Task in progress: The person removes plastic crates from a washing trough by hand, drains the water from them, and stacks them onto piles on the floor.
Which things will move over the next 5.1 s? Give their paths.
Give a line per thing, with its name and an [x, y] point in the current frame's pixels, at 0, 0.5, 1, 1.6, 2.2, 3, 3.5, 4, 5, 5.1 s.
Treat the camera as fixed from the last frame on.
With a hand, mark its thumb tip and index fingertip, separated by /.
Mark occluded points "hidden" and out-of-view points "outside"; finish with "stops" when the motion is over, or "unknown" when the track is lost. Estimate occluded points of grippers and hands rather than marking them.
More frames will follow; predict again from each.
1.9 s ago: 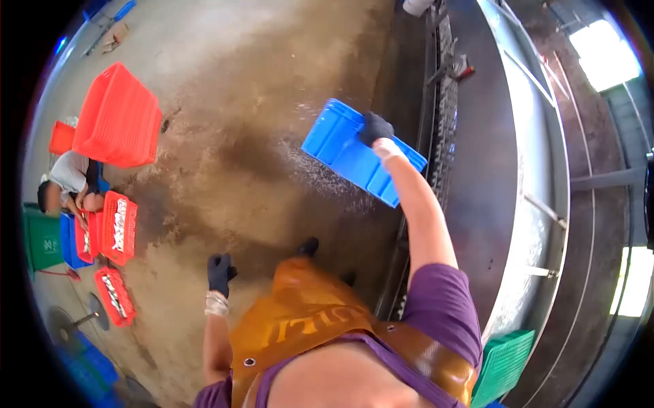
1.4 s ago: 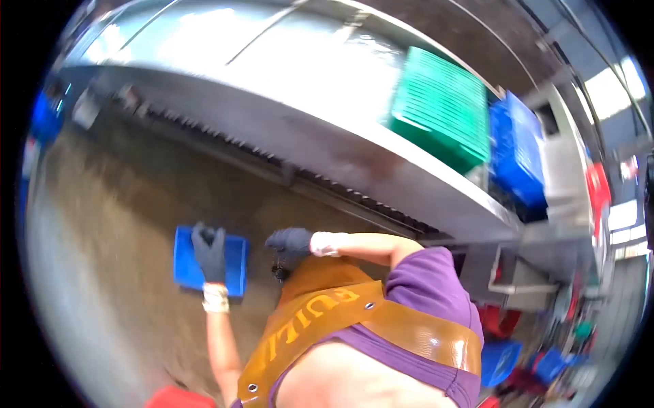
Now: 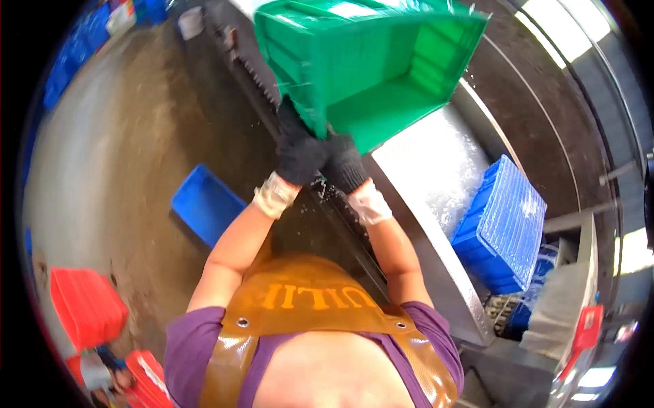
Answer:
green plastic crate: [368, 66] [211, 137] [212, 208] [203, 203] [220, 218] stops
blue plastic crate: [501, 224] [477, 186] [485, 271] [467, 202] [447, 149] [502, 177] [467, 136] [237, 83] [192, 182] [193, 182]
left hand: [336, 128]/[303, 96] [185, 187]/[186, 185] [233, 229]/[233, 227] [222, 222]/[223, 219] [244, 171]/[245, 170] [485, 171]/[490, 153] [384, 112]/[382, 87] [246, 152]/[232, 147] [212, 208]/[215, 205] [210, 208]/[213, 205]
right hand: [315, 153]/[314, 125] [452, 203]/[471, 184] [457, 195]/[469, 180] [447, 179]/[462, 164] [429, 175]/[446, 157] [466, 224]/[472, 217] [403, 184]/[417, 166] [282, 165]/[274, 149] [388, 165]/[410, 153] [385, 163]/[408, 152]

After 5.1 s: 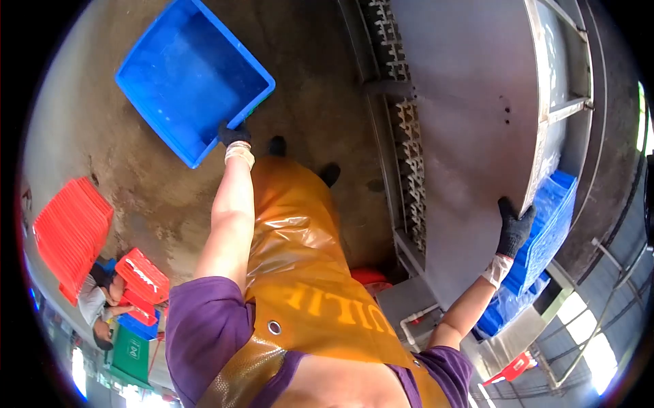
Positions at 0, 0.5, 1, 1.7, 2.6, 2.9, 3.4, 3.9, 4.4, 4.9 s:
blue plastic crate: [194, 82] [277, 128] stops
blue plastic crate: [542, 230] [542, 230] [547, 243] [541, 273] [251, 91] [227, 85] [228, 82] [245, 84] stops
blue plastic crate: [508, 304] [508, 304] [508, 304] [508, 304] [508, 304] [508, 304] [508, 304] [508, 304] [508, 304] [549, 288]
left hand: [220, 120]/[225, 113] [465, 171]/[472, 145] [534, 251]/[555, 244] [520, 338]/[535, 337] [301, 215]/[295, 196] [254, 187]/[266, 175] [225, 195]/[230, 170] [283, 208]/[296, 201] [545, 273]/[562, 263] [552, 316]/[562, 313]
right hand: [502, 200]/[525, 198] [509, 226]/[536, 222] [497, 304]/[503, 298] [505, 307]/[505, 290] [327, 181]/[319, 172] [300, 179]/[287, 174] [284, 183]/[272, 176] [396, 259]/[390, 252] [517, 305]/[519, 305] [515, 307]/[520, 296]

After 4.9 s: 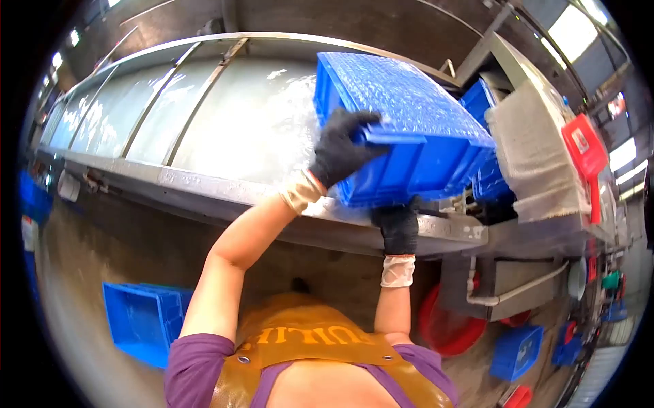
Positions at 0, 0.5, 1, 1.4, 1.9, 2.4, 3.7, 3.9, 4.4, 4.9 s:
blue plastic crate: [404, 128] [307, 112] [110, 227] [113, 319] [128, 341] [128, 339] [129, 328] stops
blue plastic crate: [485, 143] [485, 143] [485, 143] hidden hidden hidden [484, 141] [476, 143] [372, 109] [113, 171]
left hand: [385, 150]/[379, 120] [275, 235]/[241, 221] [168, 298]/[130, 286] [154, 319]/[154, 315] [176, 353]/[181, 343] [169, 353]/[171, 351] [237, 304]/[230, 298] [231, 327]/[227, 323] [225, 349]/[224, 346] [260, 391]/[262, 389]
right hand: [418, 206]/[401, 194] [361, 208]/[372, 181] [176, 276]/[157, 252] [147, 346]/[134, 348] [153, 340]/[147, 342] [154, 347]/[145, 347] [471, 207]/[472, 198] [464, 218]/[466, 211] [425, 155]/[432, 142] [135, 259]/[106, 231]

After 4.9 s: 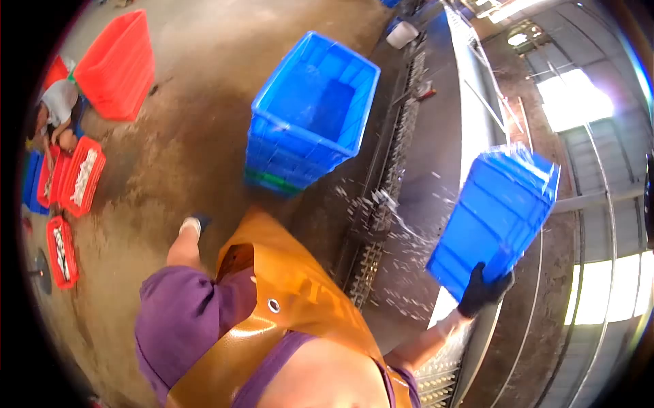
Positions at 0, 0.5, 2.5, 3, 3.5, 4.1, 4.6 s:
blue plastic crate: [496, 219] [329, 93] [348, 86] stops
green plastic crate: hidden hidden outside outside [456, 400] [492, 322] [462, 280]
right hand: [482, 263]/[507, 265] [337, 138]/[338, 121] outside outside outside [451, 356]/[465, 365] [434, 339]/[457, 361]

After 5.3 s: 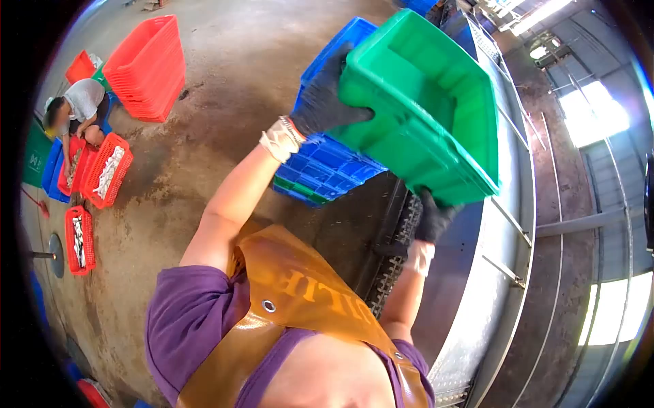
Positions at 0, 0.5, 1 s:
green plastic crate: [424, 107] [391, 74] [407, 66]
left hand: [371, 113]/[353, 51] [329, 88]/[313, 59] [339, 181]/[333, 170]
right hand: [426, 189]/[455, 186] [402, 138]/[425, 124] [390, 339]/[396, 339]

